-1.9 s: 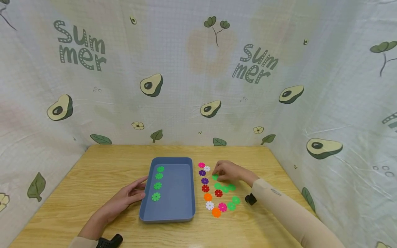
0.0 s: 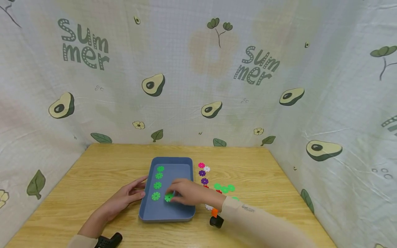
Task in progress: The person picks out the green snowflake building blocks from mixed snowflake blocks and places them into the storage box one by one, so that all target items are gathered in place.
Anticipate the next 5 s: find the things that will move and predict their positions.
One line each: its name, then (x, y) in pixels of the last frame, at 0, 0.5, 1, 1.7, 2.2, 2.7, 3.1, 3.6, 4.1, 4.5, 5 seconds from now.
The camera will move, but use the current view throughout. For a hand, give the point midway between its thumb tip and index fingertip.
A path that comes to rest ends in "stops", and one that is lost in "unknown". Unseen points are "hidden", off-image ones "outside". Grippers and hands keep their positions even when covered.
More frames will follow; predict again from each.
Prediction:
green snowflake block: (169, 198) (158, 206) (155, 208) stops
green snowflake block: (231, 187) (231, 187) (231, 187) (231, 187) (231, 187) (231, 187) (231, 187) (231, 187) (230, 186) (230, 182) (224, 176)
right hand: (167, 202) (157, 211) (153, 212) (151, 212) (162, 206) (203, 188) (227, 187) (231, 189) (232, 189) (232, 184) (225, 179)

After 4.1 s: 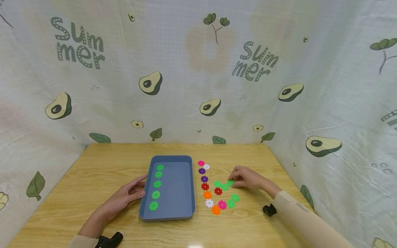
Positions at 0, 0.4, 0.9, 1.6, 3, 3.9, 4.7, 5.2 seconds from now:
green snowflake block: (230, 183) (230, 180) (224, 173) (196, 163) (179, 167) stops
right hand: (232, 186) (231, 182) (225, 176) (196, 165) (177, 170) (179, 169) (210, 177) (217, 188)

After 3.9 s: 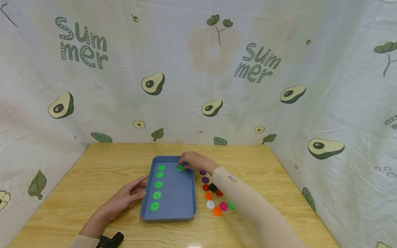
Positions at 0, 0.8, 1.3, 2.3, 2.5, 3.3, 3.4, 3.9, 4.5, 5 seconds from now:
green snowflake block: (219, 185) (219, 185) (219, 185) (217, 183) (217, 183) (196, 171) (192, 171) (182, 176) stops
right hand: (180, 170) (211, 178) (218, 189) (216, 187) (216, 187) (195, 176) (191, 176) (180, 180) stops

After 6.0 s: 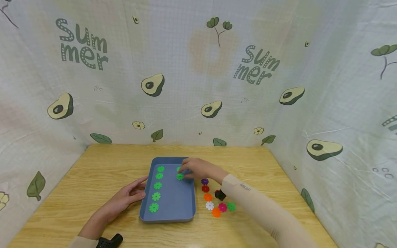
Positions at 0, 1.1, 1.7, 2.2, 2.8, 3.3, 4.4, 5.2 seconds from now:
green snowflake block: (225, 189) (225, 189) (225, 190) (225, 190) (224, 182) (209, 177) (181, 180) (179, 185)
right hand: (182, 179) (226, 191) (226, 194) (226, 194) (225, 186) (209, 181) (179, 186) (178, 190)

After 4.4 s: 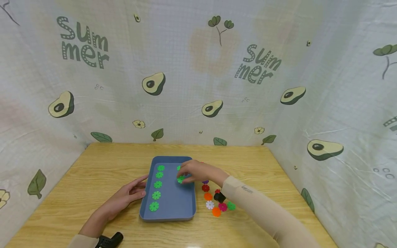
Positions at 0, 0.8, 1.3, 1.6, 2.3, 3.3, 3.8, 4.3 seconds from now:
green snowflake block: (236, 200) (236, 200) (236, 200) (236, 200) (236, 200) (236, 200) (235, 198) (230, 189)
right hand: (180, 185) (178, 189) (178, 190) (178, 190) (204, 188) (236, 205) (236, 204) (230, 194)

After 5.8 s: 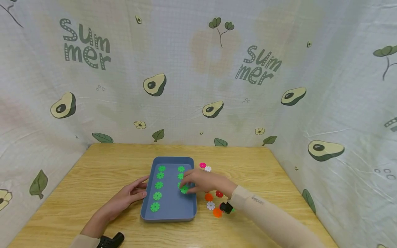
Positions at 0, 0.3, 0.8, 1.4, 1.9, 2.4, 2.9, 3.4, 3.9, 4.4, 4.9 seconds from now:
green snowflake block: (184, 189) (182, 192) (181, 196) stops
green snowflake block: (233, 209) (233, 209) (233, 209) (233, 209) (233, 209) (233, 209) (233, 209) (233, 207) (233, 207) (229, 195) (211, 189)
right hand: (184, 195) (181, 198) (179, 202) (179, 202) (179, 202) (196, 196) (224, 203) (232, 212) (233, 211) (229, 201) (211, 195)

